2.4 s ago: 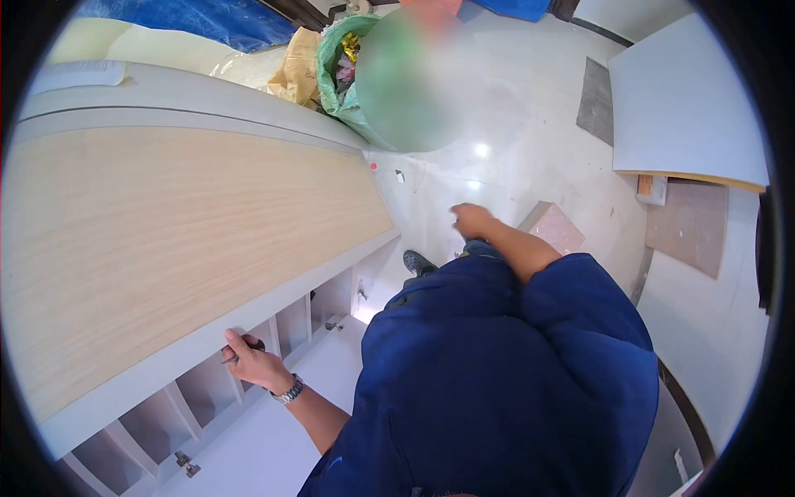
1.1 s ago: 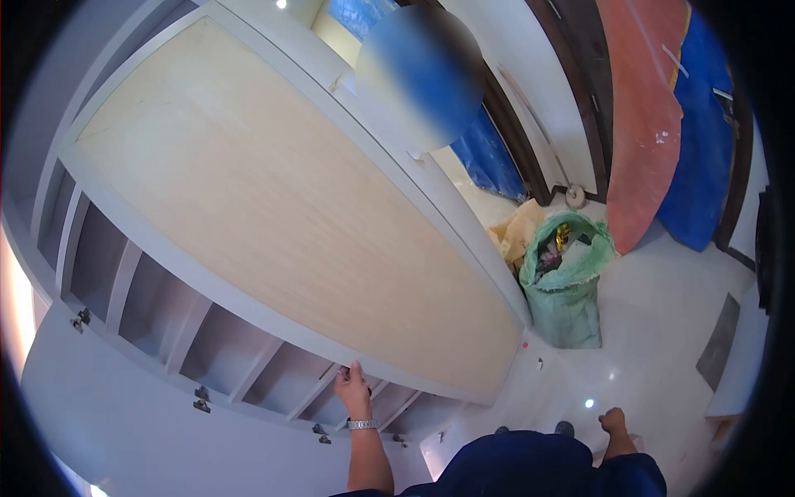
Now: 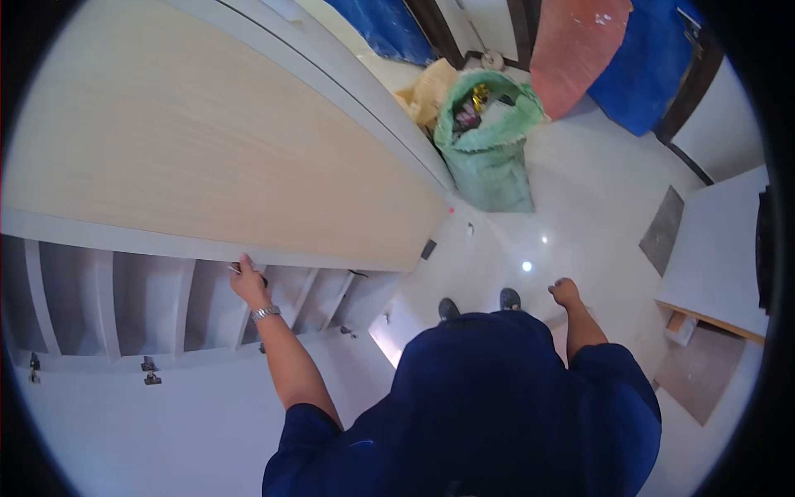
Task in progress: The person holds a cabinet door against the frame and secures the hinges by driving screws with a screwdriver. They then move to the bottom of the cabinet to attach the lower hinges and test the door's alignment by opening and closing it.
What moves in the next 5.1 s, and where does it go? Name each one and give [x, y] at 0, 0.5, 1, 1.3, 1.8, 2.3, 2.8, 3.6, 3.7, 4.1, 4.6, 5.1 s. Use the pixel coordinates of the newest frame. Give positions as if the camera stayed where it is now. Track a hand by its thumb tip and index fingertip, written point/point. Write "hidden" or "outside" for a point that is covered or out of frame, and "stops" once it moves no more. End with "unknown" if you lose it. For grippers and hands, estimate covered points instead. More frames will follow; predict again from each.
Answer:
tall wood-veneer cabinet door with white border: [261, 168] [283, 170] [286, 178] [286, 181] [283, 186] [284, 184] [281, 183] [240, 224] [234, 226] [227, 231] [244, 215] [292, 202]
black and yellow screwdriver: [245, 272] [241, 269] [243, 268] [243, 266] [243, 264] [241, 263] [242, 266] [241, 258] stops
right hand: [549, 288]/[556, 289] [548, 286]/[555, 284] [550, 291]/[557, 287] [551, 288]/[558, 287] [552, 290]/[558, 287] [552, 289]/[558, 286] [552, 287]/[558, 286] [470, 283]/[482, 275] [447, 276]/[460, 266] [444, 298]/[457, 289] [446, 291]/[460, 284] [543, 279]/[550, 278]

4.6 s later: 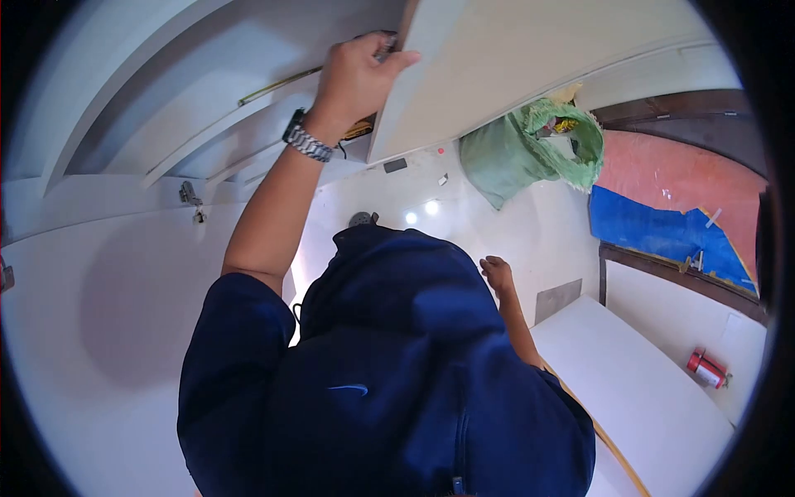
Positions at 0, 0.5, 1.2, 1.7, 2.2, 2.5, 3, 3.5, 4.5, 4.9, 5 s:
tall wood-veneer cabinet door with white border: [509, 52] [514, 92] [512, 63] [508, 49] [513, 44] [529, 16] outside outside [516, 14] [520, 40] [525, 45]
black and yellow screwdriver: [385, 48] [386, 60] [413, 91] [406, 97] [410, 96] [424, 100] [416, 97] [413, 94] [403, 98] [412, 105] [417, 109]
left hand: [412, 58]/[397, 51] [422, 58]/[396, 59] [438, 65]/[421, 76] [428, 62]/[415, 74] [430, 62]/[418, 74] [446, 68]/[435, 71] [438, 66]/[429, 77] [433, 68]/[424, 79] [424, 65]/[414, 69] [432, 70]/[423, 79] [437, 75]/[427, 84]
right hand: [482, 262]/[487, 260] [524, 293]/[524, 292] [538, 271]/[536, 271] [528, 294]/[527, 294] [533, 287]/[530, 291] [523, 289]/[521, 291] [527, 281]/[525, 283] [522, 288]/[519, 287] [526, 282]/[525, 285] [535, 292]/[533, 297] [533, 294]/[532, 298]

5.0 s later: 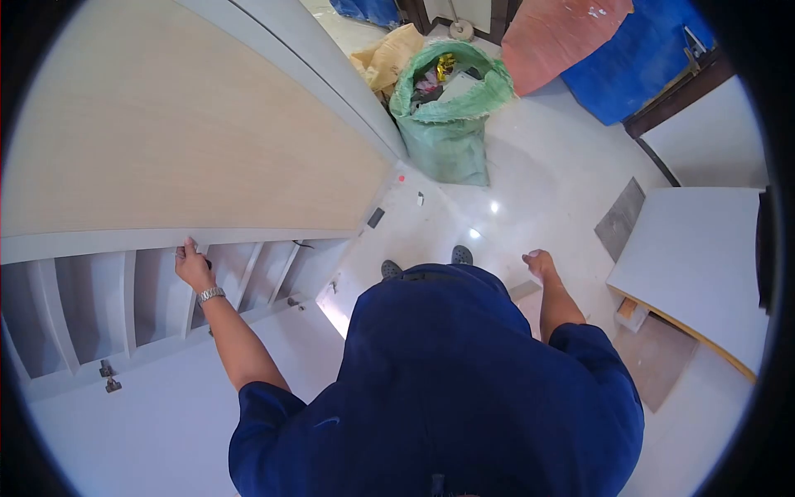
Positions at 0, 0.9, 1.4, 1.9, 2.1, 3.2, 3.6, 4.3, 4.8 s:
tall wood-veneer cabinet door with white border: [224, 143] [218, 142] [216, 152] [202, 177] [194, 187] [204, 166] [135, 132] [133, 125] [198, 93]
black and yellow screwdriver: [195, 257] [200, 269] [206, 277] [195, 277] [195, 278] [198, 285] [207, 298] [209, 290] [186, 276]
left hand: [186, 238]/[191, 242] [194, 248]/[201, 260] [204, 257]/[209, 268] [203, 258]/[203, 258] [203, 264]/[203, 260] [202, 279]/[206, 271] [200, 284]/[204, 275] [216, 288]/[221, 283] [276, 282]/[283, 283]
right hand: [524, 255]/[530, 259] [513, 248]/[521, 246] [519, 246]/[525, 247] [493, 249]/[502, 247] [446, 275]/[457, 270] [282, 278]/[283, 240] [223, 293]/[206, 260] [222, 285]/[201, 260] [263, 295]/[248, 265]

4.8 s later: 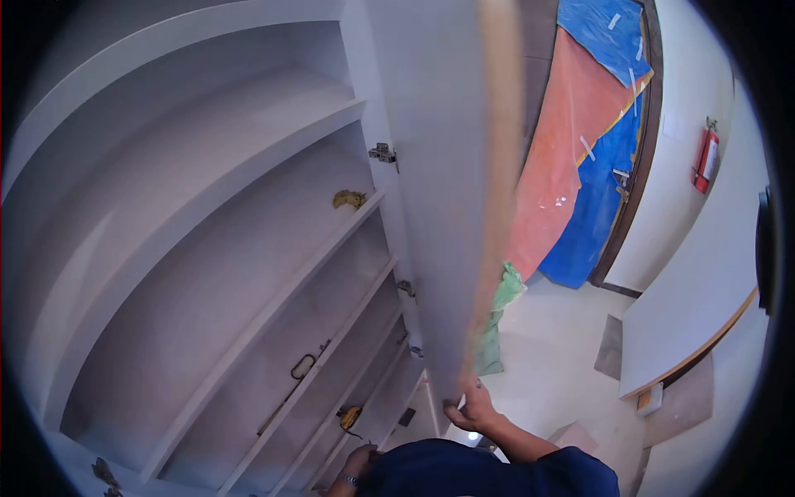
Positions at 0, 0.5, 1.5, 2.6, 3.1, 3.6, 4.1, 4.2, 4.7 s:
tall wood-veneer cabinet door with white border: [447, 236] [499, 208] [478, 288] [427, 299] [397, 305] [383, 303] [368, 299] [367, 298] [339, 294]
black and yellow screwdriver: [355, 394] [342, 366] [499, 345] [343, 380] [364, 364] [329, 358] [305, 347] [306, 345] [287, 351]
left hand: [374, 444]/[379, 446] [353, 372]/[349, 350] [528, 339]/[473, 300] [348, 342]/[322, 351] [370, 323]/[341, 335] [337, 315]/[307, 329] [310, 304]/[281, 318] [310, 302]/[282, 316] [282, 307]/[269, 320]
right hand: [450, 405]/[454, 370] [507, 371]/[516, 358] [495, 396]/[495, 369] [478, 399]/[468, 369] [492, 395]/[483, 378] [517, 396]/[519, 390] [537, 381]/[543, 381] [539, 378]/[544, 379] [573, 347]/[577, 349]

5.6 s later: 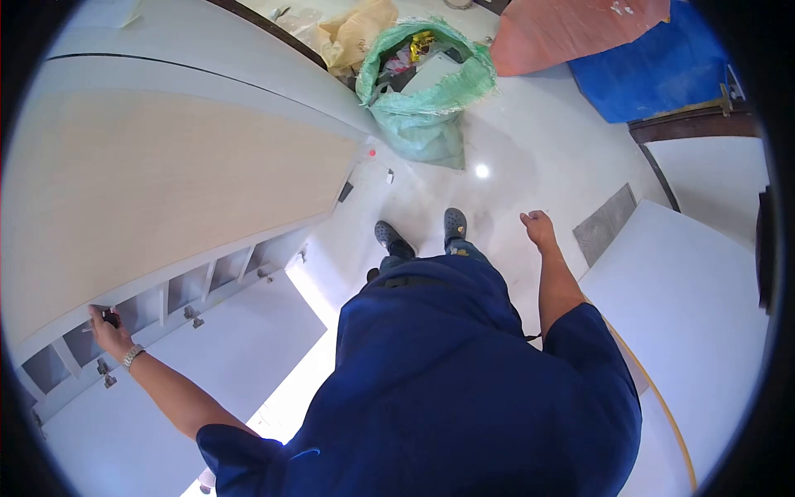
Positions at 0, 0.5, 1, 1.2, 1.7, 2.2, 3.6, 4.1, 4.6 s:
tall wood-veneer cabinet door with white border: [143, 186] [148, 184] [151, 191] [140, 209] [174, 191] [238, 186] [249, 215] [247, 216] [255, 213]
black and yellow screwdriver: [106, 321] [112, 330] [108, 326] [114, 322] [170, 288] [230, 259] [316, 183] [326, 153] [339, 139]
left hand: [90, 308]/[97, 308] [94, 318]/[100, 318] [97, 316]/[100, 315] [108, 308]/[111, 304] [169, 282]/[171, 273] [231, 261]/[230, 246] [316, 185]/[319, 182] [324, 155]/[328, 154] [339, 142]/[338, 138]
right hand: [521, 216]/[530, 216] [519, 219]/[528, 219] [446, 222]/[461, 214] [329, 242]/[343, 222] [235, 264]/[240, 234] [266, 240]/[263, 226] [269, 232]/[266, 226] [270, 232]/[264, 229] [276, 233]/[268, 230]

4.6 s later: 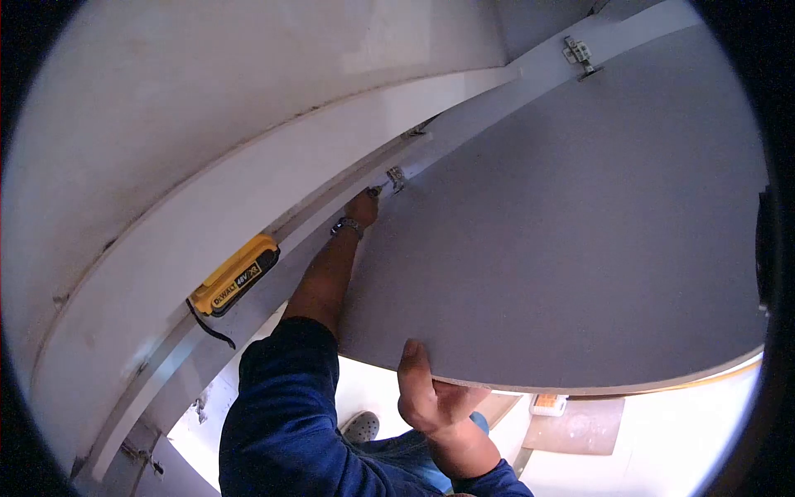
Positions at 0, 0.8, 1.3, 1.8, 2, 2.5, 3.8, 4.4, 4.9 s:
left hand: [376, 196]/[369, 190] [379, 196]/[371, 191] [381, 195]/[378, 191] [383, 194]/[381, 194] [383, 189]/[376, 186] [385, 192]/[379, 188] stops

